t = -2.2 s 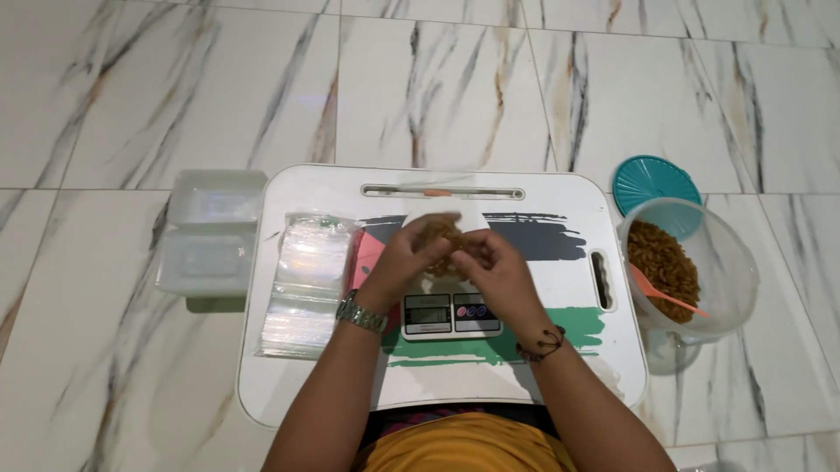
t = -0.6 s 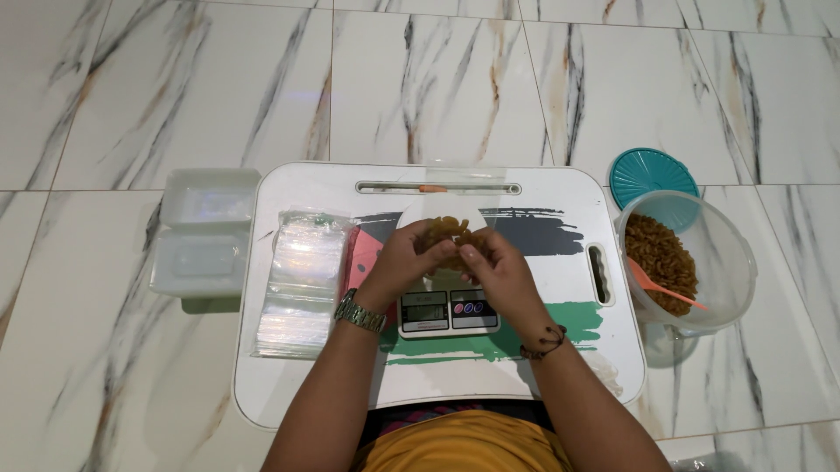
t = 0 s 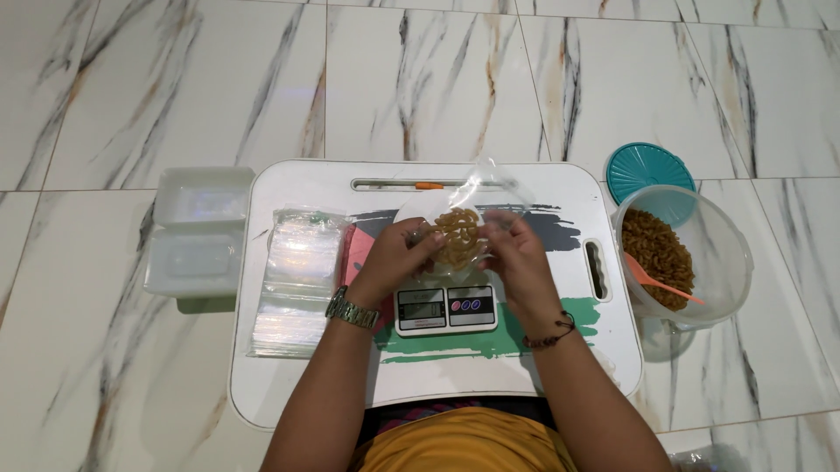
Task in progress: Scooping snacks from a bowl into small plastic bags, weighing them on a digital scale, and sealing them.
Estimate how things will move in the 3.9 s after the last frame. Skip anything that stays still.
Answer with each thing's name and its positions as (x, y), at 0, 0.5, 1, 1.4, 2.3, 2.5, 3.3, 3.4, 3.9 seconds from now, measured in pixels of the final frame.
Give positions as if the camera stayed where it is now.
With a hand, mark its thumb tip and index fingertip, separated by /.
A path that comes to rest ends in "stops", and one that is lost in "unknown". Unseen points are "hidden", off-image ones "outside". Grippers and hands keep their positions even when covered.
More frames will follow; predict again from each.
left hand: (443, 238)/(434, 251) (401, 208)/(404, 206) (378, 200)/(385, 202) (377, 200)/(384, 202) (397, 203)/(402, 202) (423, 220)/(430, 194) (452, 251)/(455, 243) (451, 244)/(454, 237) (460, 254)/(460, 237)
right hand: (490, 222)/(488, 213) (511, 231)/(518, 223) (533, 222)/(530, 220) (528, 226)/(527, 220) (522, 241)/(522, 233) (519, 241)/(522, 229) (521, 227)/(492, 232) (512, 232)/(490, 221) (483, 258)/(487, 233)

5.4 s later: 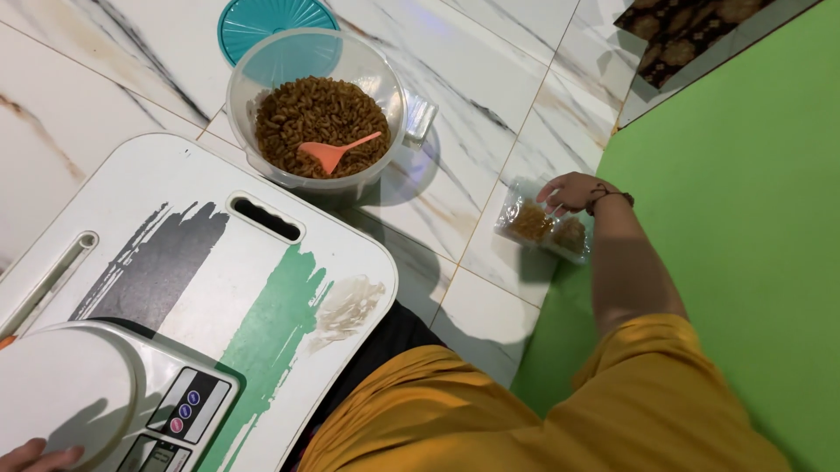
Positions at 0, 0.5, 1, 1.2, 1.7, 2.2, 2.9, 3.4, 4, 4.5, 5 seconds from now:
small clear plastic snack bag: hidden hidden hidden hidden hidden hidden hidden hidden (85, 370) (164, 308) (110, 383)
right hand: (550, 201)/(543, 200) (547, 192)/(545, 183) (537, 207)/(551, 174) (539, 212)/(549, 180) (532, 177)/(541, 142) (264, 230)/(238, 193) (93, 433)/(74, 409) (101, 419)/(117, 406) (127, 337)/(126, 326) (201, 282)/(192, 261) (160, 365)/(153, 342)

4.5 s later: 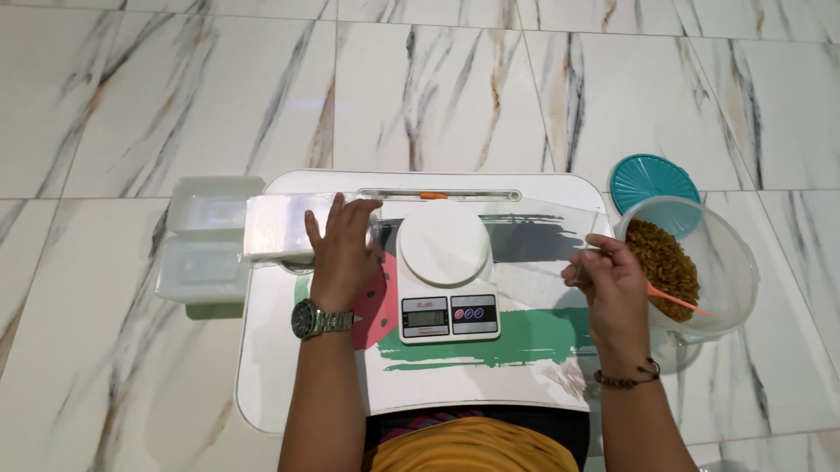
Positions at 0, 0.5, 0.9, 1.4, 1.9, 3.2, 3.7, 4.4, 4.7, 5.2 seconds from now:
small clear plastic snack bag: (541, 243) (486, 246) (460, 254) (452, 251) (445, 254) (466, 269) (472, 274) (485, 286) (490, 282) (496, 283)
left hand: (368, 255)/(378, 205) (460, 268)/(463, 257) (486, 284)/(468, 271) (481, 278)/(474, 274) (473, 275)/(469, 287) (501, 317)/(492, 243) (494, 304)/(493, 248) (470, 275)/(467, 250) (463, 277)/(462, 225) (469, 292)/(461, 229)
right hand: (587, 255)/(589, 240) (521, 267)/(527, 252) (486, 290)/(480, 267) (480, 298)/(482, 271) (480, 283)/(473, 276) (502, 283)/(486, 282) (484, 291)/(479, 277) (509, 319)/(502, 279) (517, 316)/(510, 274) (525, 308)/(516, 272)

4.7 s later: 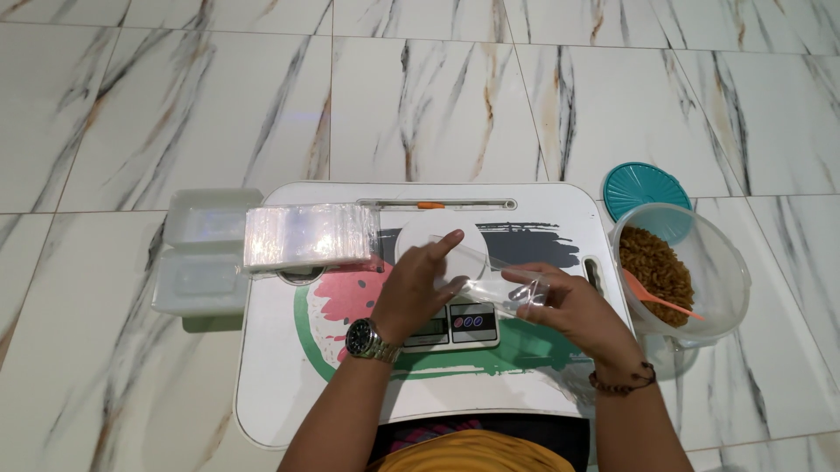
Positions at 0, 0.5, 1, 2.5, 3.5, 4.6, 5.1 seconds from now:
small clear plastic snack bag: (488, 283) (494, 285) (490, 276) (432, 266) (420, 250) (412, 255) (419, 258)
orange plastic scoop: (639, 288) (639, 288) (639, 288) (639, 288) (651, 254) (639, 250) (647, 247)
left hand: (462, 279)/(460, 227) (467, 294)/(459, 231) (463, 288)/(460, 235) (466, 279)/(437, 228) (429, 251)/(418, 209) (397, 245)/(414, 207) (392, 236)/(425, 200)
right hand: (516, 316)/(508, 276) (522, 308)/(514, 274) (517, 304)/(512, 270) (572, 262)/(572, 247) (672, 279)/(670, 272) (670, 275)/(656, 272) (675, 271)/(668, 271)

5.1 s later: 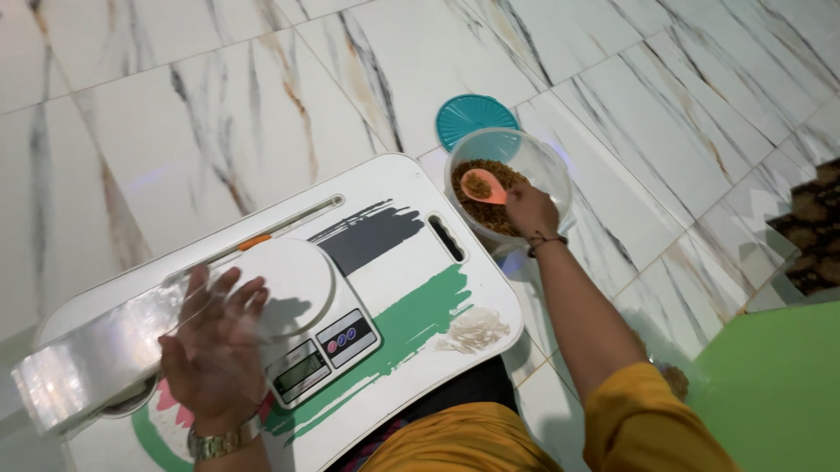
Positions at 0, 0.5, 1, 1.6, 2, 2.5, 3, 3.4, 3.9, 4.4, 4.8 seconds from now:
small clear plastic snack bag: (223, 338) (238, 361) (256, 363) (248, 360) (252, 364) (244, 365) (244, 356) (246, 358) (247, 357) (248, 358) (242, 366)
orange plastic scoop: (483, 186) (411, 171) (212, 284) (180, 313) (201, 272) (458, 164) (464, 202) (464, 192) (461, 200) (462, 195) (453, 173)
left hand: (165, 340)/(202, 270) (178, 332)/(213, 271) (192, 325)/(255, 274) (184, 321)/(248, 289) (171, 323)/(241, 272) (161, 336)/(228, 271) (174, 325)/(236, 268) (175, 326)/(238, 268) (177, 326)/(237, 268) (179, 326)/(241, 270) (175, 333)/(229, 274)
right hand: (512, 197)/(509, 198) (468, 179)/(459, 172) (307, 244)/(298, 238) (279, 267)/(265, 258) (301, 238)/(280, 228) (490, 185)/(486, 177) (491, 210)/(488, 209) (494, 205)/(490, 211) (491, 210)/(486, 219) (492, 206)/(489, 212) (491, 185)/(491, 181)

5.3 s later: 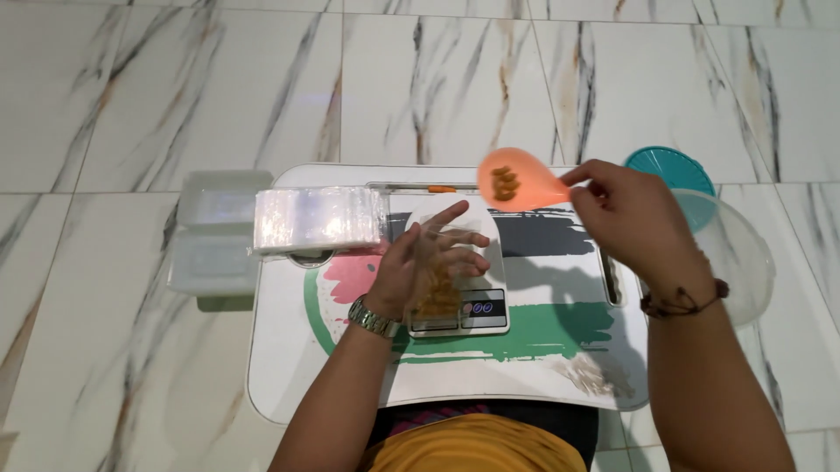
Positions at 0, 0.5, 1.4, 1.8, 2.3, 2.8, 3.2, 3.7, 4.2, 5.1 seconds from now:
small clear plastic snack bag: (436, 281) (433, 277) (430, 277) (431, 278) (428, 279) (440, 279) (435, 276) (452, 259) (467, 239) (468, 238)
orange plastic scoop: (517, 181) (457, 195) (452, 203) (465, 192) (618, 197) (659, 264) stops
left hand: (411, 219)/(463, 202) (411, 218)/(467, 221) (405, 215)/(468, 228) (407, 215)/(463, 214) (400, 219)/(459, 201) (409, 219)/(456, 192) (394, 214)/(433, 191) (434, 225)/(454, 195) (480, 257)/(469, 253) (467, 241)/(464, 254)
right hand: (585, 199)/(571, 187) (517, 198)/(508, 189) (517, 199)/(503, 191) (525, 200)/(514, 192) (658, 233)/(647, 221) (686, 286)/(684, 281) (641, 237)/(644, 221) (469, 279)/(465, 261) (484, 267)/(487, 251) (478, 264)/(481, 256)

